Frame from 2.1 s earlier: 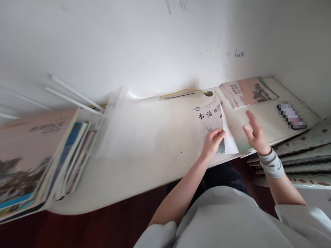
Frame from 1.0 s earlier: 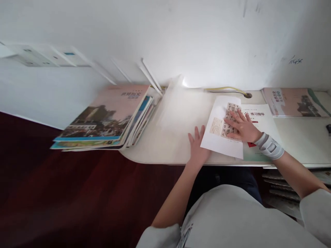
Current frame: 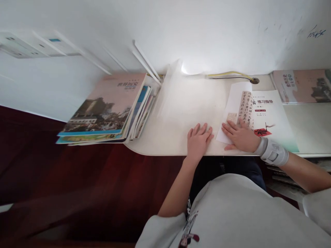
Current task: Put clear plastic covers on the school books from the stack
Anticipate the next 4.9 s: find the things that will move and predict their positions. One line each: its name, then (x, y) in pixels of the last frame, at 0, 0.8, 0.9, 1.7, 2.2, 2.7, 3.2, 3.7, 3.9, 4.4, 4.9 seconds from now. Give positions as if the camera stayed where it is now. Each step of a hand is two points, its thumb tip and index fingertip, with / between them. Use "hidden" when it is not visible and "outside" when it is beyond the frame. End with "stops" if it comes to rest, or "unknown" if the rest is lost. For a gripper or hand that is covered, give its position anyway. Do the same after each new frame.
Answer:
white and green calligraphy book: (253, 121) (252, 120) (253, 120) (252, 122) (252, 121) (249, 122) stops
left hand: (212, 135)/(212, 129) (210, 132)/(210, 133) (210, 132)/(210, 133) (207, 132)/(211, 130) (209, 132)/(211, 131) (213, 133)/(211, 129) (213, 134)/(213, 127) (217, 138)/(214, 141) (214, 144)/(213, 148) (208, 149)/(212, 154) (210, 148)/(212, 153)
right hand: (223, 148)/(221, 130) (219, 152)/(217, 130) (219, 152)/(218, 129) (217, 155)/(217, 133) (212, 159)/(214, 136) (210, 172)/(213, 142) (221, 156)/(219, 136) (222, 161)/(215, 141) (221, 159)/(215, 141) (220, 164)/(211, 144) (220, 165)/(211, 148)

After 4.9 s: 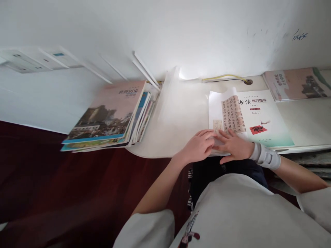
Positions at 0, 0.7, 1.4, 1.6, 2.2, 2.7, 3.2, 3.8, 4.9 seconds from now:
clear plastic book cover: (214, 116) (224, 120) stops
left hand: (210, 147)/(212, 151) (240, 151)/(243, 139) (237, 146)/(241, 136) (233, 146)/(236, 136) (227, 145)/(231, 135) (228, 148)/(233, 137) (229, 148)/(233, 138) (224, 148)/(229, 138) (230, 148)/(234, 138)
right hand: (220, 162)/(211, 147) (229, 103)/(232, 92) (230, 107)/(231, 93) (228, 110)/(228, 96) (225, 110)/(225, 97) (224, 113)/(223, 100) (225, 107)/(228, 96) (222, 112)/(224, 100) (220, 115)/(223, 101)

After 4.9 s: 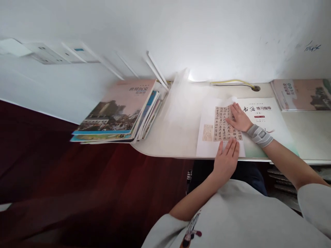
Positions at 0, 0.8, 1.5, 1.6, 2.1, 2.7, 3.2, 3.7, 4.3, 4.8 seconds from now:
white and green calligraphy book: (242, 127) (241, 128) (252, 133) (251, 134) (259, 132) (259, 133) (249, 129) (253, 128) stops
clear plastic book cover: (229, 127) (228, 128) (235, 128) (242, 129) (265, 128) (260, 128) (251, 128) (256, 125) stops
left hand: (233, 154)/(238, 144) (209, 145)/(204, 135) (200, 122)/(218, 117) (207, 123)/(218, 111) (262, 131)/(252, 116) (237, 104)/(231, 99) (220, 122)/(217, 126) (218, 123)/(217, 126) stops
right hand: (225, 120)/(229, 105) (225, 122)/(228, 107) (241, 140)/(235, 125) unknown

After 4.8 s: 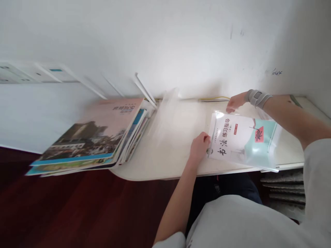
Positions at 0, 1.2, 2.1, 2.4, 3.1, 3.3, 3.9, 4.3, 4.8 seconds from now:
white and green calligraphy book: (242, 139) (243, 139) (237, 140) (240, 138) (241, 139) (237, 141) (235, 140) stops
clear plastic book cover: (243, 137) (243, 137) (239, 138) (242, 136) (243, 138) (240, 139) (235, 140) stops
left hand: (208, 138)/(208, 142) (208, 137)/(206, 137) (242, 112)/(244, 114) (259, 114)/(258, 117) unknown
right hand: (225, 113)/(226, 112) (221, 104)/(224, 105) (272, 121)/(271, 116) (273, 121)/(272, 113) (273, 122)/(272, 116) (273, 122)/(270, 116) (265, 131)/(267, 130) (263, 124)/(263, 125) (258, 119)/(256, 117)

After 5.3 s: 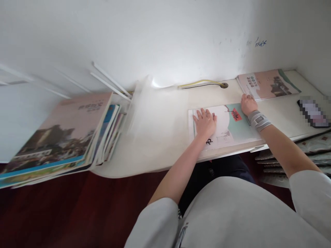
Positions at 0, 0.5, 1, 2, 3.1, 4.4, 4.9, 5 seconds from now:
left hand: (216, 117)/(207, 111) (210, 117)/(206, 111) (220, 121)/(215, 114) (201, 115)/(197, 109) (191, 107)/(183, 99) (192, 107)/(191, 107) (188, 111)/(192, 113) (188, 111)/(192, 112)
right hand: (244, 100)/(243, 98) (222, 114)/(222, 107) (222, 116)/(222, 110) (227, 114)/(228, 105) (227, 112)/(227, 104) (236, 100)/(239, 103) (238, 103)/(241, 101) (240, 103)/(241, 102)

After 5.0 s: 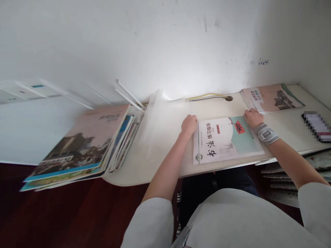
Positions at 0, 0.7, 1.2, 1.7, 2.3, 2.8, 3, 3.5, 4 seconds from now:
white and green calligraphy book: (224, 139) (223, 139) (224, 141) (246, 150) (267, 98) stops
clear plastic book cover: (224, 139) (223, 139) (224, 141) (246, 150) (267, 98) stops
clear plastic book cover: (162, 124) (162, 124) (162, 124) (162, 124) (162, 124) (162, 124) (162, 124) (162, 127) (185, 113)
left hand: (195, 122)/(199, 123) (202, 123)/(205, 120) (207, 125)/(207, 122) (218, 145)/(214, 133) (214, 155)/(212, 144) (209, 152)/(210, 145) (197, 146)/(196, 137) (175, 152)/(176, 154) (213, 155)/(218, 151)
right hand: (245, 114)/(245, 114) (253, 133)/(251, 133) (250, 166)/(246, 175) (268, 160)/(268, 158) (284, 101)/(285, 95) (267, 111)/(268, 105) (257, 118)/(259, 110) (241, 127)/(243, 117) (212, 155)/(217, 135)

